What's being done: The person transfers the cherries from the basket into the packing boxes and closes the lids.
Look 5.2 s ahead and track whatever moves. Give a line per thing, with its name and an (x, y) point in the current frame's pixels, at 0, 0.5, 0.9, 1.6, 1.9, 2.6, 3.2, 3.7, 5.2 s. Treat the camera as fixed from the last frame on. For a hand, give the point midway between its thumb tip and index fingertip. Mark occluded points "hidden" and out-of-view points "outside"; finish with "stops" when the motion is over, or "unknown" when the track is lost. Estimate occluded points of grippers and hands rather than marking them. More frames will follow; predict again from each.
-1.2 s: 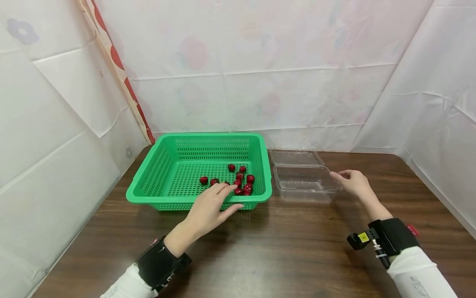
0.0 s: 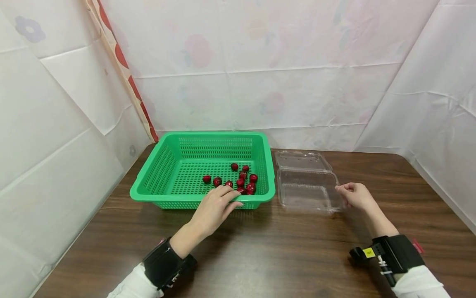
bunch of red cherries: (250, 188) (250, 188) (250, 188) (250, 188) (250, 188) (250, 188) (250, 188) (250, 188) (265, 171)
left hand: (235, 203) (236, 203) (237, 203) (237, 197) (236, 184) (239, 179) (240, 185) (237, 179) (251, 171)
right hand: (333, 190) (332, 196) stops

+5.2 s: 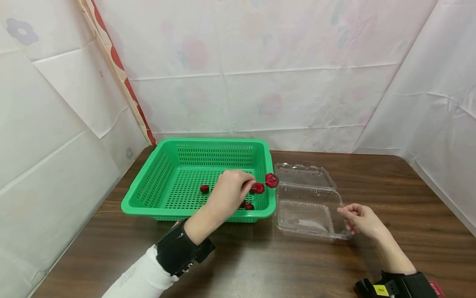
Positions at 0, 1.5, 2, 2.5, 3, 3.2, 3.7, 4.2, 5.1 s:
bunch of red cherries: (265, 184) (317, 216) (315, 221) (314, 226) (319, 229) (320, 229) (316, 228) stops
left hand: (250, 183) (302, 217) (299, 222) (297, 227) (304, 229) (305, 228) (308, 225) (295, 213) (253, 186)

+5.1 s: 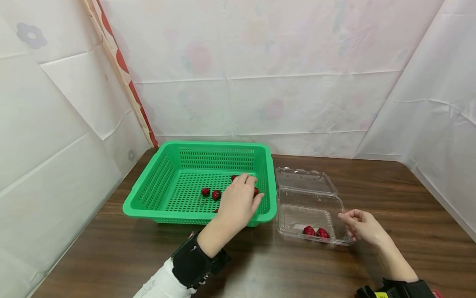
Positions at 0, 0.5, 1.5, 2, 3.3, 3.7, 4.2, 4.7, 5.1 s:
bunch of red cherries: hidden hidden hidden (226, 204) (233, 197) (238, 192) (246, 184) (258, 183) (272, 185)
left hand: (254, 190) (232, 188) (222, 211) (222, 208) (226, 188) (229, 184) (237, 179) (249, 175) (264, 176)

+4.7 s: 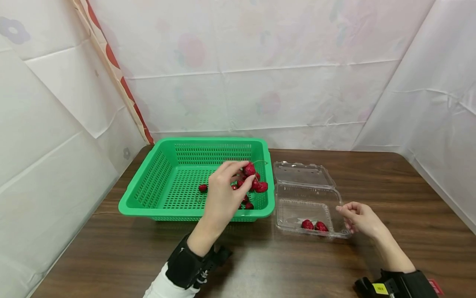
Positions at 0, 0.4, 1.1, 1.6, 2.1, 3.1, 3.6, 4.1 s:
bunch of red cherries: (255, 179) (269, 181) (290, 185) (301, 192) (307, 199) (307, 211) stops
left hand: (246, 171) (261, 172) (285, 178) (295, 183) (302, 191) (298, 204) (296, 208) (295, 217)

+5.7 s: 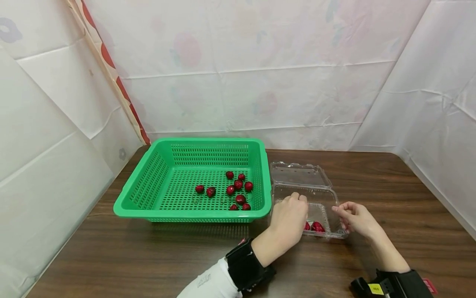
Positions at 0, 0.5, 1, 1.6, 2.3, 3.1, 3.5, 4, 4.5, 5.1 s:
pair of red cherries: (240, 207) (240, 207) (240, 207) (240, 207) (240, 207) (244, 207) (243, 207) (242, 205) (236, 204) (232, 192)
left hand: (298, 211) (285, 201) (259, 188) (237, 192) (232, 208) (230, 208) (228, 204) (229, 208) (224, 202) (227, 196)

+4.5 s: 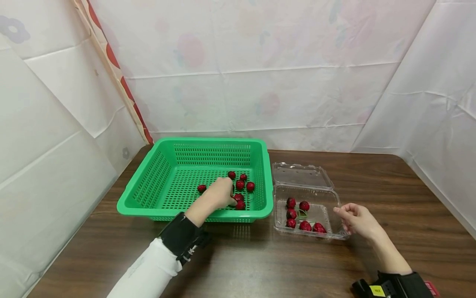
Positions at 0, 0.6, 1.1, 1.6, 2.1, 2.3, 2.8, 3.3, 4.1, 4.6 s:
pair of red cherries: (237, 204) (234, 192) (241, 187) (250, 179) (269, 180) (277, 181) (295, 191) (308, 201) (316, 213) (320, 216)
left hand: (226, 202) (228, 196) (234, 186) (242, 181) (262, 183) (270, 185) (288, 193) (301, 203) (309, 212) (306, 217)

